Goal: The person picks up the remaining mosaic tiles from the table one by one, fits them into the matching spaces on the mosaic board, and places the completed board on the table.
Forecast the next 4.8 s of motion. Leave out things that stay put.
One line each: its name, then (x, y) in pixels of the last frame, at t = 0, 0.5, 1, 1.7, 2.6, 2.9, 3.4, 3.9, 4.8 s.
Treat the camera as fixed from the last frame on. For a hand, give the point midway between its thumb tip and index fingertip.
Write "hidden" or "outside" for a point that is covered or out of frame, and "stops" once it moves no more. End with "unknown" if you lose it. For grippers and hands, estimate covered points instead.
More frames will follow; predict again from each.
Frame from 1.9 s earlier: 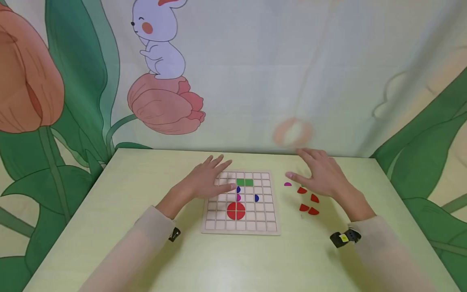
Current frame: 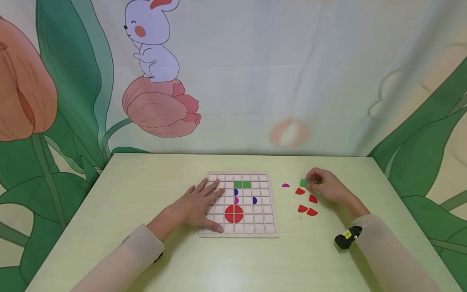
green square tile: (304, 182) (298, 179) (265, 179) (256, 183) stops
magenta semicircle tile: (286, 186) (286, 186) (286, 186) (286, 186) (286, 186) (286, 186) (285, 184) (286, 182) (266, 184)
right hand: (300, 180) (296, 175) (265, 176) (255, 178) (268, 174) (281, 178) (282, 181) (281, 179) (263, 181)

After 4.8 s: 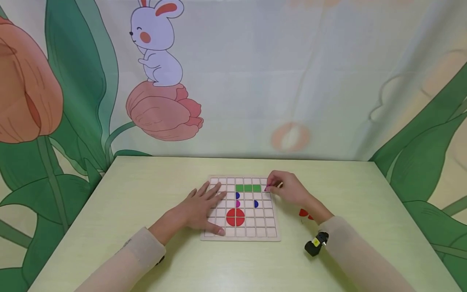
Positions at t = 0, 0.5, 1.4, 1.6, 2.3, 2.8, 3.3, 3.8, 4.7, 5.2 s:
magenta semicircle tile: (267, 187) (257, 196) stops
right hand: (265, 184) (255, 189) (253, 191) (253, 191) (253, 191) (253, 191) (253, 192) (254, 191) (296, 191) (297, 193)

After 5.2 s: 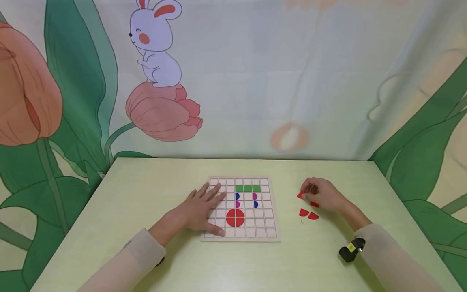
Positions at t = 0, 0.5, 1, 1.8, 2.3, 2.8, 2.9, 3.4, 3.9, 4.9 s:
red quarter-circle tile: (301, 195) (291, 191) (265, 199) (250, 213) stops
red quarter-circle tile: (314, 204) (314, 204) (314, 204) (314, 204) (314, 204) (314, 204) (314, 204) (314, 204) (313, 202) (304, 205)
right hand: (297, 191) (285, 184) (263, 194) (249, 206) (249, 207) (252, 204) (258, 200) (297, 190) (307, 198) (299, 201)

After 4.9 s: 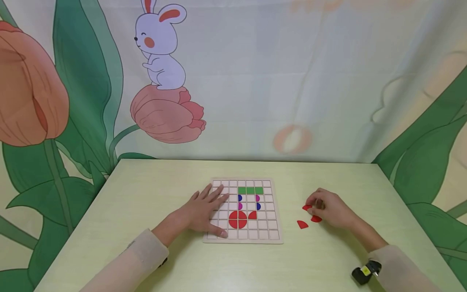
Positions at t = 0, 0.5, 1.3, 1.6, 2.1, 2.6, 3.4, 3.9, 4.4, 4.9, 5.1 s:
red quarter-circle tile: (306, 208) (299, 203) (263, 208) (260, 210) (261, 215) stops
red quarter-circle tile: (302, 225) (302, 225) (302, 225) (302, 225) (302, 225) (302, 225) (302, 225) (300, 225) (290, 233) (291, 232) (292, 230)
right hand: (302, 203) (296, 198) (261, 203) (258, 205) (258, 208) (259, 208) (295, 214) (295, 220) (290, 220) (286, 227) (286, 225)

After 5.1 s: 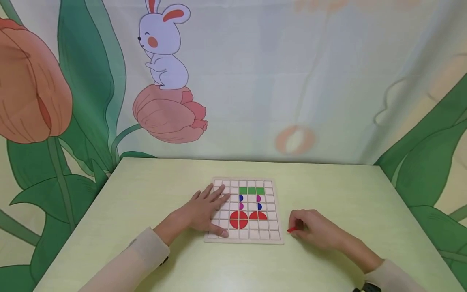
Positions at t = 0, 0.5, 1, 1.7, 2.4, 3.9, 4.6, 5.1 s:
red quarter-circle tile: (293, 230) (275, 211) (258, 211) (255, 224) stops
right hand: (287, 224) (268, 210) (254, 207) (251, 217) (253, 217) (308, 214) (308, 213) (311, 214)

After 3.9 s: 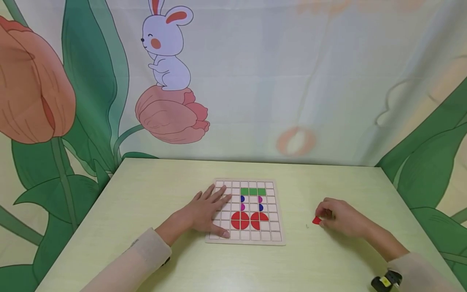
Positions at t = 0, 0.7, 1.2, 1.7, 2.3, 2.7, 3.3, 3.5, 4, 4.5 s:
red quarter-circle tile: (317, 221) (316, 219) (320, 219) (327, 222) (330, 221) (326, 212) (286, 209) (274, 212) (263, 223) (263, 224)
right hand: (310, 215) (309, 214) (313, 216) (319, 217) (320, 218) (316, 210) (282, 205) (271, 207) (261, 214) (263, 215)

